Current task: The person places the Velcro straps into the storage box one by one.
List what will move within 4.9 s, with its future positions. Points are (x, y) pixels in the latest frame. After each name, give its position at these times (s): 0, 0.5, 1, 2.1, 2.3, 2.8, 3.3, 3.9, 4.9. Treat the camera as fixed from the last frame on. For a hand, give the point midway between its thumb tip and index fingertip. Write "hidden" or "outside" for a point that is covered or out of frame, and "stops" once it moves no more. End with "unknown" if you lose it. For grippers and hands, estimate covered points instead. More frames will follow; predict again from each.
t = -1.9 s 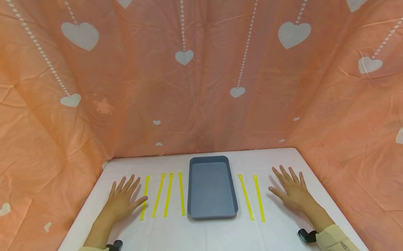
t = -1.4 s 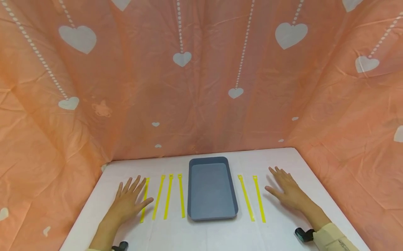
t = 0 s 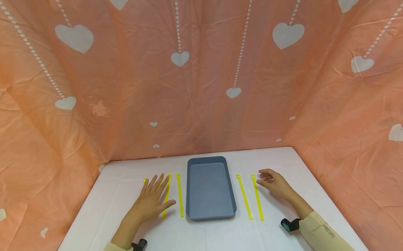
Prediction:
left hand: (169, 189) (178, 191) (184, 195) (194, 201) (194, 201) unknown

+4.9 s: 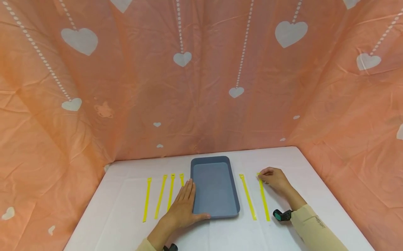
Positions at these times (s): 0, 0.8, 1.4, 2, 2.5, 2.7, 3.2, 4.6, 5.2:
yellow Velcro strap: (264, 197) (264, 194) (263, 188) (257, 181) (247, 178) (244, 176) (231, 178) (206, 188) (202, 190)
right hand: (257, 177) (258, 171) (258, 164) (252, 158) (244, 155) (241, 154) (229, 157) (205, 167) (200, 169)

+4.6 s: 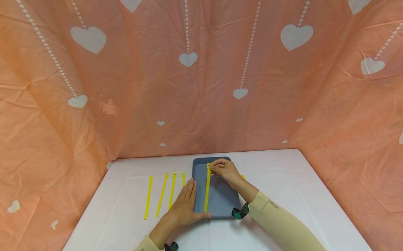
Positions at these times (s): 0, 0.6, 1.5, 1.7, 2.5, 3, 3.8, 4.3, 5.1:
yellow Velcro strap: (208, 188) (204, 189) (199, 192) stops
right hand: (207, 167) (202, 169) (198, 173) (198, 174) (198, 174) (198, 175) (199, 174) (200, 176) (208, 171)

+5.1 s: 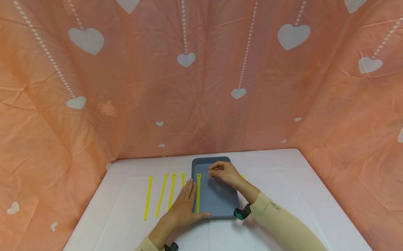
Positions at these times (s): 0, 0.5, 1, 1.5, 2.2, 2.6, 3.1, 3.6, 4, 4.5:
right hand: (207, 171) (218, 169) (229, 168) (239, 167) (244, 171) (244, 172) (243, 174) (242, 176) stops

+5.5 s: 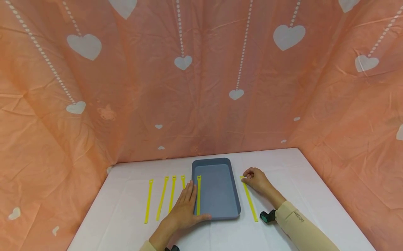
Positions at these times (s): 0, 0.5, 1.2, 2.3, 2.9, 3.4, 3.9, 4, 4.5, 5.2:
yellow Velcro strap: (249, 198) (249, 199) (248, 199) (248, 196) (247, 194) (248, 191) (248, 188) (248, 187) (246, 181) (242, 176)
right hand: (241, 179) (242, 180) (243, 180) (243, 174) (243, 171) (245, 167) (245, 164) (245, 163) (244, 160) (242, 154)

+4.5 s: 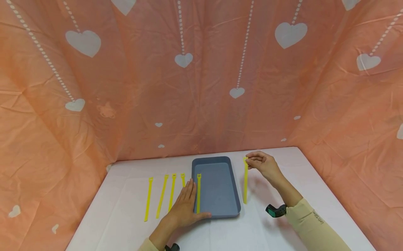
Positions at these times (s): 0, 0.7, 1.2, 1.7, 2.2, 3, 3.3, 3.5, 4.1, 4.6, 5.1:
yellow Velcro strap: (246, 180) (243, 175) (236, 174) (226, 179) (219, 182) (210, 183) (209, 184) (208, 185) (206, 188) (205, 190) (204, 191)
right hand: (244, 159) (242, 153) (236, 154) (225, 159) (218, 162) (210, 163) (208, 164) (208, 164) (205, 166) (202, 170) (201, 172)

